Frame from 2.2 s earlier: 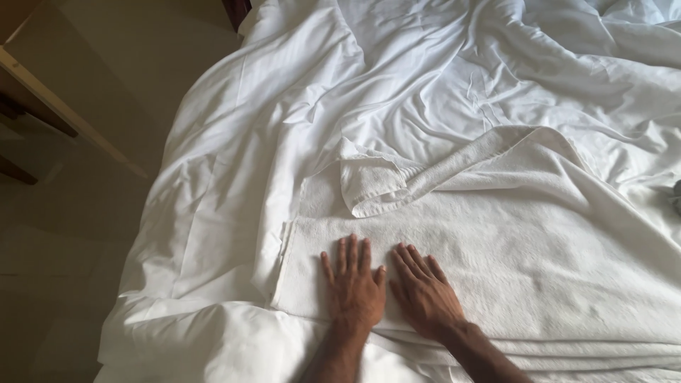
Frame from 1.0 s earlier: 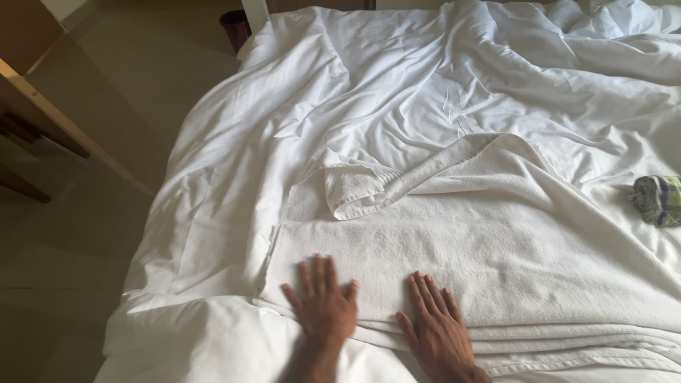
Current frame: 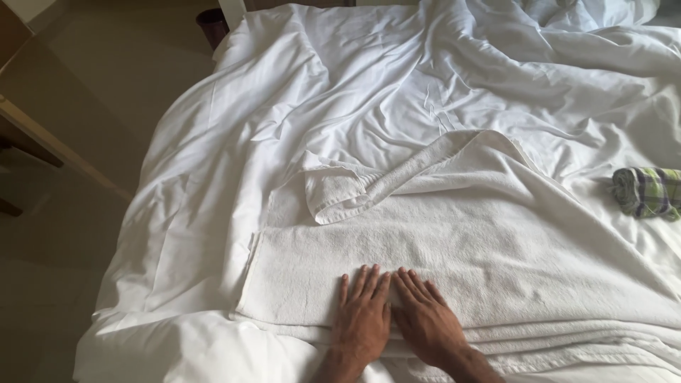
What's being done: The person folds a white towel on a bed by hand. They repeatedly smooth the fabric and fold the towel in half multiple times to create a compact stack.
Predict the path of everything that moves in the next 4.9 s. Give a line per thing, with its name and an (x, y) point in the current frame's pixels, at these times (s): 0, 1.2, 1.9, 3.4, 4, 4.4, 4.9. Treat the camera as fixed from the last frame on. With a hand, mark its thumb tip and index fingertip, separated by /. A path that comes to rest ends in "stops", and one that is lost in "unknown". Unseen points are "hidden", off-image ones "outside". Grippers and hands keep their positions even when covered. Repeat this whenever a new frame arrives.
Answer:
left hand: (390, 303)/(381, 271) (371, 274)/(351, 251) (381, 272)/(373, 244) (362, 267)/(334, 243) (417, 299)/(404, 264) (407, 290)/(374, 257) (443, 320)/(429, 282)
right hand: (395, 307)/(398, 274) (403, 286)/(410, 254) (384, 277)/(379, 251) (414, 268)/(435, 240) (421, 298)/(429, 263) (437, 301)/(464, 269) (459, 300)/(493, 270)

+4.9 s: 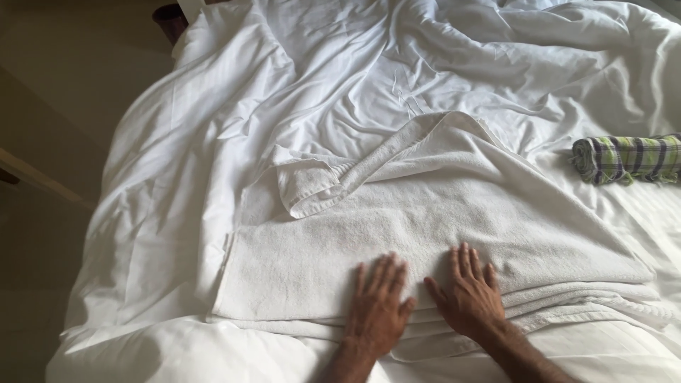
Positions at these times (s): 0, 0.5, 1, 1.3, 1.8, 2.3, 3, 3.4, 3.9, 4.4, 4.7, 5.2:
white towel: (420, 236) (420, 236) (420, 236) (420, 236) (420, 236) (420, 236) (420, 236) (420, 236) (420, 236) (420, 236) (420, 236) (408, 211)
left hand: (415, 298)/(400, 263) (394, 279)/(373, 248) (367, 270)/(334, 245) (404, 270)/(382, 240) (425, 251)/(403, 222) (402, 239)/(368, 216) (434, 222)/(411, 199) (432, 229)/(401, 207) (494, 259)/(485, 225) (494, 256)/(468, 223) (497, 252)/(469, 219) (534, 241)/(516, 212)
right hand: (430, 277)/(461, 245) (440, 285)/(453, 249) (463, 270)/(489, 242) (456, 268)/(481, 234) (447, 263)/(454, 227) (471, 241)/(489, 212) (465, 229)/(475, 197) (497, 217)/(513, 196) (502, 256)/(504, 225) (526, 255)/(535, 230) (531, 246)/(552, 226) (553, 183)/(548, 186)

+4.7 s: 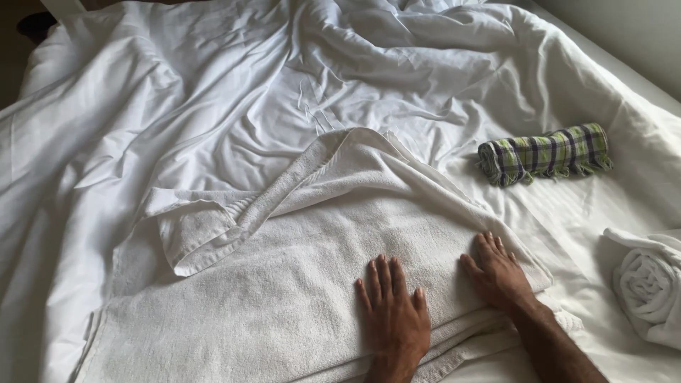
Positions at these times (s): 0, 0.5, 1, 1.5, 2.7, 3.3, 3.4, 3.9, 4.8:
white towel: (316, 268) (329, 247) (340, 237) (331, 258) stops
left hand: (423, 285)/(391, 253) (460, 265)/(441, 233) (452, 258)/(434, 230) (448, 249)/(435, 218) (449, 273)/(422, 238) (421, 284)/(393, 253) (416, 286)/(388, 253) (395, 282)/(361, 257) (389, 281)/(365, 250)
right hand: (463, 259)/(481, 234) (476, 195)/(473, 196) (474, 163)/(473, 166) (449, 227)/(442, 202) (498, 258)/(508, 228) (516, 268)/(525, 243) (518, 270)/(526, 245) (504, 250)/(506, 226) (455, 265)/(477, 238)

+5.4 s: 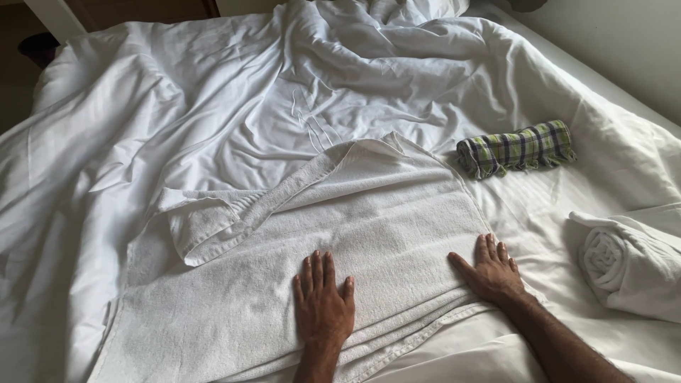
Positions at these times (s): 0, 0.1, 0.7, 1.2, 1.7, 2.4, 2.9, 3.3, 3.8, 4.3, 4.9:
left hand: (351, 279)/(324, 254) (346, 279)/(319, 255) (323, 265)/(288, 244) (371, 240)/(352, 214) (333, 238)/(307, 216) (376, 228)/(363, 204) (343, 238)/(318, 215) (347, 264)/(324, 238) (309, 288)/(285, 260) (277, 296)/(251, 273) (229, 299)/(199, 280)
right hand: (452, 259)/(483, 236) (453, 258)/(485, 235) (447, 239)/(462, 218) (398, 236)/(401, 207) (412, 219)/(431, 195) (388, 232)/(389, 204) (416, 223)/(431, 201) (371, 274)/(362, 243) (370, 276)/(381, 241) (378, 282)/(394, 247) (381, 285)/(397, 249)

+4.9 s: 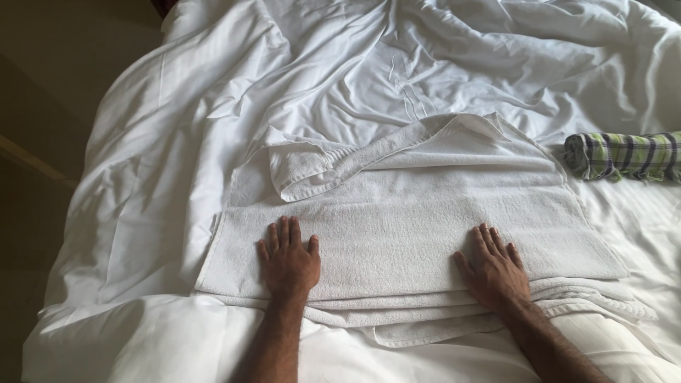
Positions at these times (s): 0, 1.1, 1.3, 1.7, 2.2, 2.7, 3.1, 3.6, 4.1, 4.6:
left hand: (315, 237)/(290, 216) (323, 255)/(299, 230) (311, 256)/(281, 233) (254, 242)/(222, 224) (305, 238)/(295, 211) (285, 222)/(263, 201) (262, 221)/(231, 207) (261, 221)/(230, 206) (271, 213)/(254, 189) (267, 195)/(255, 188)
right hand: (457, 257)/(479, 226) (423, 275)/(430, 238) (432, 273)/(442, 239) (450, 262)/(468, 232) (406, 246)/(416, 212) (401, 222)/(410, 192) (424, 219)/(439, 191) (444, 214)/(465, 186) (484, 202)/(502, 183) (528, 190)/(553, 174)

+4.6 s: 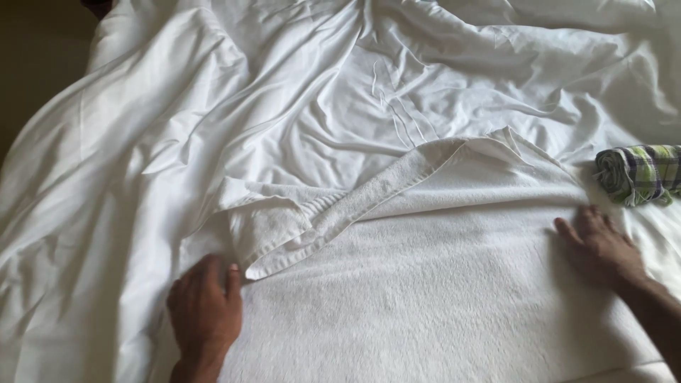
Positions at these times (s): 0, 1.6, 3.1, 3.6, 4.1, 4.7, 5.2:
white towel: (410, 271) (395, 199) (399, 242) (422, 264) (431, 272) stops
left hand: (234, 270)/(217, 260) (152, 134)/(140, 129) (137, 295)/(130, 286) (141, 361)/(129, 344) (203, 338)/(190, 303) (329, 335)/(299, 290) (251, 305)/(213, 283)
right hand: (556, 224)/(582, 200) (564, 34)/(561, 31) unknown

